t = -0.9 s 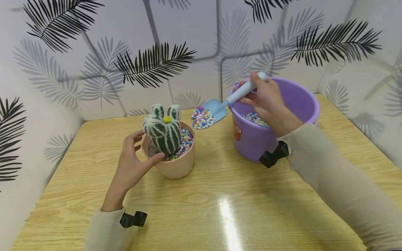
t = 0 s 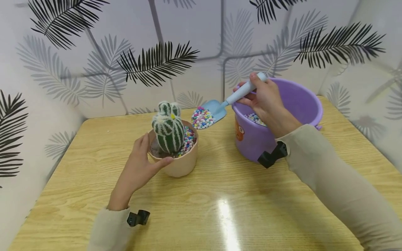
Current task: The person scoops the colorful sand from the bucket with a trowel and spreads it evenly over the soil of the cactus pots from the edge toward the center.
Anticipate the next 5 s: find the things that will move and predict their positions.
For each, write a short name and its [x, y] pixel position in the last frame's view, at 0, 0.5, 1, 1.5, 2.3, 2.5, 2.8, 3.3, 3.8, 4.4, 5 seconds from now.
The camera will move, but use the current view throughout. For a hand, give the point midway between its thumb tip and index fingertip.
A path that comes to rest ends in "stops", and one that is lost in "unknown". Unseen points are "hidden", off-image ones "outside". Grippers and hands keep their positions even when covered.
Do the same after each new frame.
light blue trowel: [225, 104] [226, 104] [225, 104] [221, 106] [217, 108] [216, 109] [216, 110] [216, 108] [214, 106] [210, 111] [212, 109]
right hand: [249, 80] [249, 79] [248, 79] [244, 81] [237, 81] [236, 82] [234, 81] [232, 78] [227, 75] [224, 79] [225, 78]

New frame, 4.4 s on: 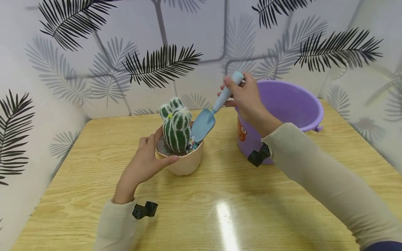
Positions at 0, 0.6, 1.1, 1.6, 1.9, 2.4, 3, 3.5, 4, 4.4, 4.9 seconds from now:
light blue trowel: [214, 112] [215, 110] [225, 104] [240, 98] [251, 93] [269, 86] [280, 86] [282, 90] [287, 92] [289, 95] [289, 98]
left hand: [174, 140] [174, 141] [170, 143] [172, 150] [180, 153] [196, 157] [215, 151] [227, 139] [234, 128] [237, 126] [240, 124]
right hand: [227, 81] [228, 80] [238, 72] [255, 65] [271, 60] [293, 54] [302, 51] [298, 55] [302, 56] [297, 63] [286, 73]

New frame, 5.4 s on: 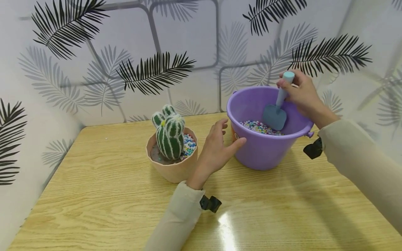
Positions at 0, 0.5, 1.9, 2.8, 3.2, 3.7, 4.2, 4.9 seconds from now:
light blue trowel: [278, 106] [279, 107] [277, 110] [273, 112] [274, 112] [271, 115] stops
right hand: [272, 83] [276, 84] [280, 85] [276, 86] stops

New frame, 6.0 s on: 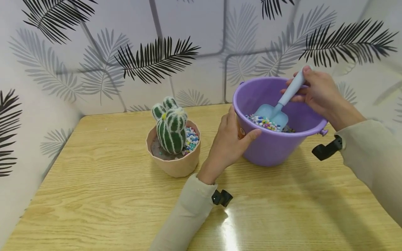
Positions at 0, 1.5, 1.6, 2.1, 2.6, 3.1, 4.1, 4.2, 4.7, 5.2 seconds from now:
light blue trowel: [280, 107] [281, 98] [282, 97] [282, 95] [284, 92] [283, 91] [277, 93] [275, 93] [267, 93] [258, 96]
left hand: [245, 116] [245, 116] [245, 116] [243, 116] [240, 118] [237, 121] [221, 130] [220, 132] [214, 143] [204, 149]
right hand: [292, 76] [300, 71] [300, 72] [304, 70] [312, 69] [314, 70] [312, 71] [310, 71] [301, 72] [291, 75]

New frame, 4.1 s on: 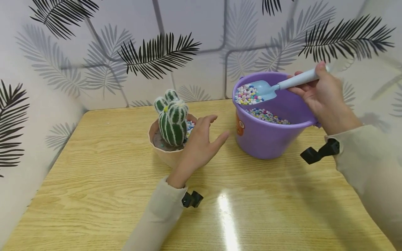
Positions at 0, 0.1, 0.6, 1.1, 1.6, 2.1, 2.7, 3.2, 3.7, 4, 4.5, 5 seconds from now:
light blue trowel: [276, 88] [275, 88] [266, 89] [257, 91] [251, 95] [244, 96] [238, 98] [233, 99] [229, 100] [228, 100] [225, 101] [223, 102]
left hand: [222, 124] [220, 126] [214, 136] [205, 142] [191, 147] [177, 144] [166, 138] [167, 132] [167, 133] [169, 133] stops
right hand: [310, 66] [308, 67] [299, 67] [290, 70] [282, 71] [276, 74] [270, 73] [264, 75] [259, 76] [258, 76] [253, 76] [250, 77]

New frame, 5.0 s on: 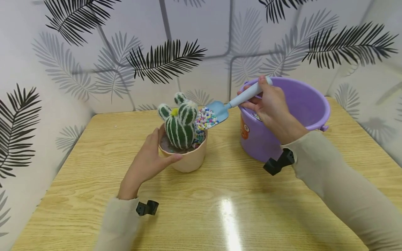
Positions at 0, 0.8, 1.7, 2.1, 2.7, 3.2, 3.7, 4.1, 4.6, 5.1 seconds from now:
light blue trowel: [228, 106] [228, 107] [225, 109] [225, 110] [224, 111] [224, 111] [225, 109] [225, 106] [221, 108] [218, 109]
right hand: [255, 82] [252, 81] [247, 82] [246, 82] [243, 82] [241, 81] [240, 76] [237, 74] [234, 76] [231, 77]

